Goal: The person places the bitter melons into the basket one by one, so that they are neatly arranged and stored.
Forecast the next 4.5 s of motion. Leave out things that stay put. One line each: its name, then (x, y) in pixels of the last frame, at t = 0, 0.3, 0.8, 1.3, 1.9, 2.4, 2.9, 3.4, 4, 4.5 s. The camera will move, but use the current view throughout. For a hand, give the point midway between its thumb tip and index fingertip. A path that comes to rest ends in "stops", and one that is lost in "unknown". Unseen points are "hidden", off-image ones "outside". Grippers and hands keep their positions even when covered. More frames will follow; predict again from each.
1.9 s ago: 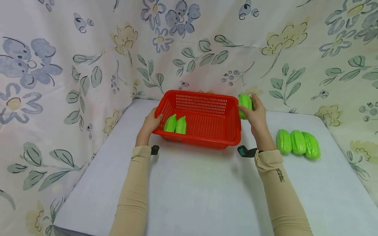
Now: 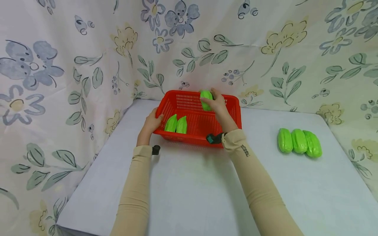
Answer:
green bitter melon: (206, 100) (201, 101) (194, 110) (192, 118) (192, 125) stops
right hand: (207, 92) (200, 93) (190, 105) (185, 117) (186, 119) (186, 120) (188, 120) (191, 118) (205, 110) (214, 109)

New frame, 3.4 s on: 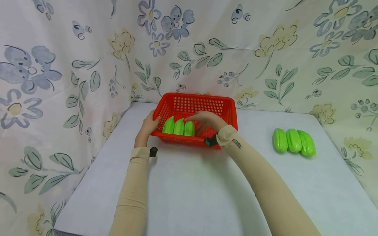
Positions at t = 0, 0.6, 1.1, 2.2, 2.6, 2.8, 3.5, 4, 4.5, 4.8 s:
right hand: (187, 120) (201, 111) (210, 111) (242, 113) (259, 116) (268, 118) (286, 126) (284, 130) (282, 133) unknown

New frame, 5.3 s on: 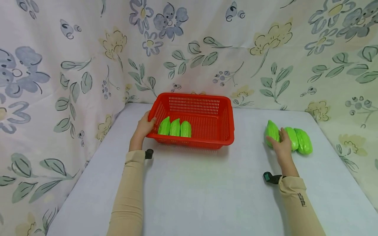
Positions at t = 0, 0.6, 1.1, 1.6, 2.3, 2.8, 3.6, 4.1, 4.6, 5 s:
green bitter melon: (272, 133) (270, 126) (263, 119) (254, 110) (236, 103) (222, 103) (204, 108) (198, 117) (198, 124) (198, 128)
right hand: (277, 132) (275, 126) (268, 117) (259, 108) (239, 100) (224, 99) (203, 104) (197, 112) (195, 120) (194, 124)

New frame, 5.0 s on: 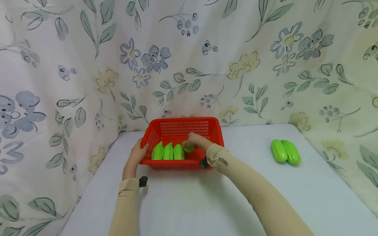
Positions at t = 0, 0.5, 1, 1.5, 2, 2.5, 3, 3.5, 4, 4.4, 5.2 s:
right hand: (185, 143) (185, 146) (186, 149) (186, 148) (186, 149) (187, 148) (189, 139) (193, 132) (201, 125) (219, 124) (245, 125)

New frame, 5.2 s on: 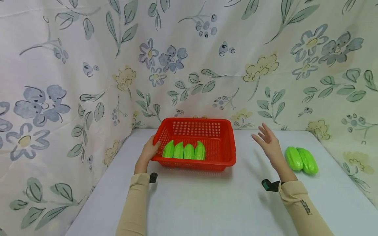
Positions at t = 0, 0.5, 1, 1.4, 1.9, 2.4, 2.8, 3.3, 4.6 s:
green bitter melon: (294, 159) (294, 159) (294, 159) (294, 159) (294, 159) (291, 157) (290, 156) (286, 156) (283, 147)
right hand: (259, 129) (278, 133) (293, 139) (295, 144) (296, 144) (297, 145) (296, 146) (292, 150) (288, 141)

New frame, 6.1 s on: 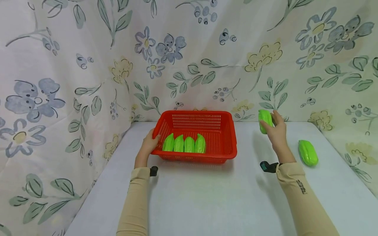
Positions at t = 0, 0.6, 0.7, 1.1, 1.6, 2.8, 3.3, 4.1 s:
green bitter melon: hidden (253, 116) (251, 116) (242, 115) (229, 115) (216, 128) (211, 134) (208, 139)

